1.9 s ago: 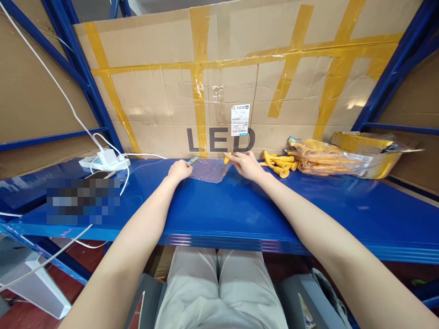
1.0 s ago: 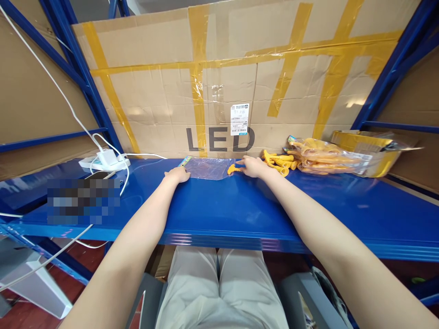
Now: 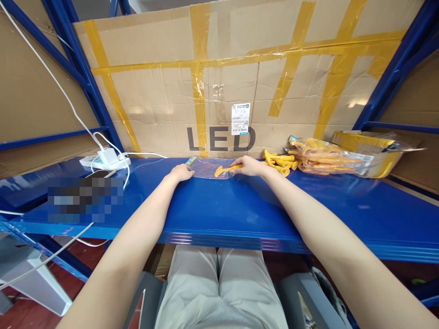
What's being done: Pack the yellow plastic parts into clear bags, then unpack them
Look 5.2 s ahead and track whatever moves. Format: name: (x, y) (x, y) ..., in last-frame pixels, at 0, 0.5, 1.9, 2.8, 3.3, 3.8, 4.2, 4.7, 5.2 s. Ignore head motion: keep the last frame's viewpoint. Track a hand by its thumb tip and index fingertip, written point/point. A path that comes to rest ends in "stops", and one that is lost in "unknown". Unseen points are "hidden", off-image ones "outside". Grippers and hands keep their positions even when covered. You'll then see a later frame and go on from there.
clear plastic bag: (209, 168) (215, 168) (220, 169) (221, 169) (214, 169) (204, 167) stops
yellow plastic part: (227, 170) (221, 173) (205, 173) (207, 174) (199, 174) (191, 173) stops
yellow plastic part: hidden hidden hidden hidden (270, 165) (269, 164) (264, 164) (245, 170) (240, 161)
left hand: (194, 172)/(192, 171) (197, 170)/(197, 172) (194, 161)/(193, 168) (201, 165)/(202, 170) (191, 165)/(192, 169) (183, 168)/(182, 166) (182, 169)/(181, 166) (184, 168)/(183, 165) (185, 168)/(185, 169)
right hand: (232, 172)/(229, 169) (228, 175)/(228, 175) (216, 179)/(215, 174) (219, 178)/(214, 173) (232, 170)/(226, 168) (264, 165)/(265, 162) (262, 167)/(264, 162) (248, 176)/(248, 170) (246, 165)/(250, 163)

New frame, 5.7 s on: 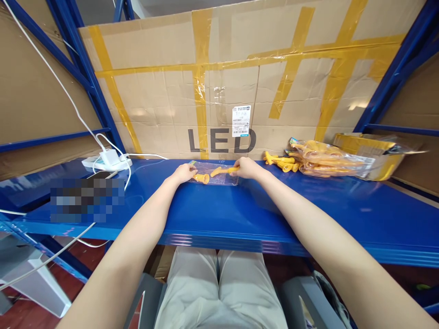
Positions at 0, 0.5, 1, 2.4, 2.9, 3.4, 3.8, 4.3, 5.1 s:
yellow plastic part: (200, 178) (204, 179) (209, 181) (202, 177) stops
yellow plastic part: (226, 170) (217, 170) (216, 169) (204, 166) stops
left hand: (196, 171)/(197, 171) (202, 171)/(203, 173) (208, 173)/(209, 170) (198, 168)/(195, 166) (199, 169)/(193, 168) (197, 170)/(191, 169) (196, 171)/(190, 172) (200, 168)/(199, 166) (198, 169)/(196, 166)
right hand: (231, 175)/(233, 171) (227, 177)/(224, 170) (227, 176)/(223, 171) (267, 161)/(269, 156) (268, 166)/(271, 163) (258, 167)/(260, 164) (257, 171)/(251, 167) (257, 169)/(253, 163) (249, 169)/(245, 170)

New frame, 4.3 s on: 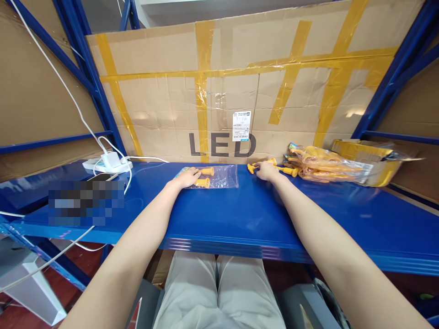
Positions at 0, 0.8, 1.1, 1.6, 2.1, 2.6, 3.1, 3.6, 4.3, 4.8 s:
yellow plastic part: (258, 167) (256, 167) (255, 168) (257, 169) (251, 169) (249, 173) (239, 176) (228, 173) (223, 174) (213, 172)
right hand: (257, 173)/(253, 167) (249, 173)/(245, 174) (249, 171)/(246, 171) (249, 168)/(252, 164) (252, 174)/(252, 167) (257, 177)/(254, 175) (248, 178)/(245, 176) (237, 175)/(234, 175) (233, 177)/(230, 176) (229, 179)/(225, 174)

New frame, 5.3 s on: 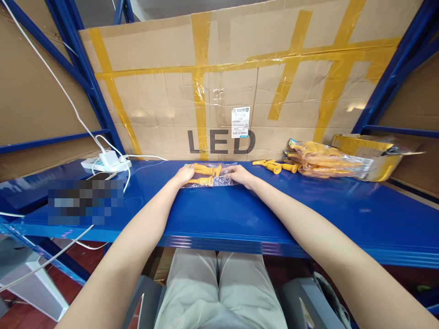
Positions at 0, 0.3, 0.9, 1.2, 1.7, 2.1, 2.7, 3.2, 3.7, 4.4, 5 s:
yellow plastic part: (203, 171) (202, 171) (203, 172) (203, 172) (205, 174) (205, 171) (205, 170) (207, 171) (211, 173) stops
right hand: (225, 177)/(218, 173) (225, 178)/(219, 173) (219, 180)/(216, 176) (215, 175)/(221, 177) (217, 181)/(219, 177) (216, 178)/(222, 175) (216, 178)/(222, 174) (215, 180)/(220, 181) (228, 187)/(214, 186) (224, 181)/(216, 179) (225, 186)/(213, 180)

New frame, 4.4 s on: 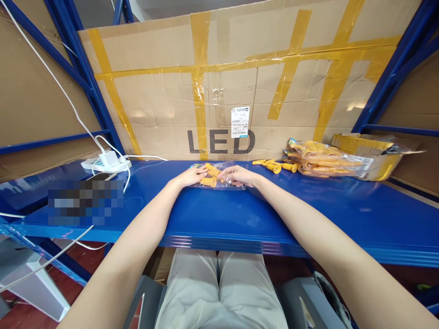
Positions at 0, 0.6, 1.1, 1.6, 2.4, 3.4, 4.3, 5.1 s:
clear plastic bag: (216, 176) (216, 177) (216, 177) (215, 176) (205, 172) (207, 172) stops
yellow plastic part: (206, 182) (206, 183) (206, 183) (207, 182) (197, 178) (200, 180) (203, 180) (204, 180)
yellow plastic part: (211, 172) (211, 173) (212, 172) (213, 172) (201, 169) (205, 170) stops
yellow plastic part: (272, 167) (272, 167) (272, 167) (272, 167) (256, 170) (230, 170) (220, 176) (219, 179)
left hand: (210, 174)/(212, 172) (211, 174)/(211, 173) (211, 175)/(211, 173) (210, 173)/(210, 172) (195, 169)/(195, 167) (199, 171)/(200, 170) unknown
right hand: (224, 181)/(216, 179) (225, 185)/(213, 180) (224, 182)/(214, 177) (227, 178)/(218, 175) (257, 169)/(252, 165) (236, 172)/(230, 170) (227, 176)/(220, 170) (228, 184)/(222, 174)

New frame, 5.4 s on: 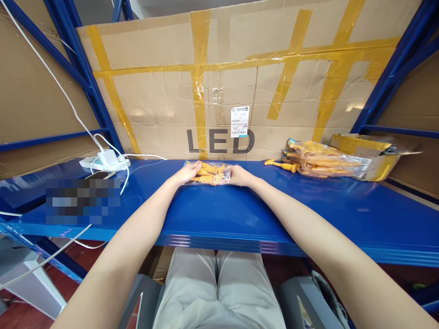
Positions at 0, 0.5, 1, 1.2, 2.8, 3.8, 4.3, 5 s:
yellow plastic part: (283, 165) (283, 165) (283, 165) (285, 166) (252, 172) (237, 170) (234, 170) (231, 174)
right hand: (221, 185)/(221, 173) (223, 182)/(222, 174) (233, 171)/(231, 168) (261, 162)/(264, 156) (256, 173)/(251, 170) (247, 172)/(243, 171) (236, 174)/(233, 173) (233, 176)/(231, 176)

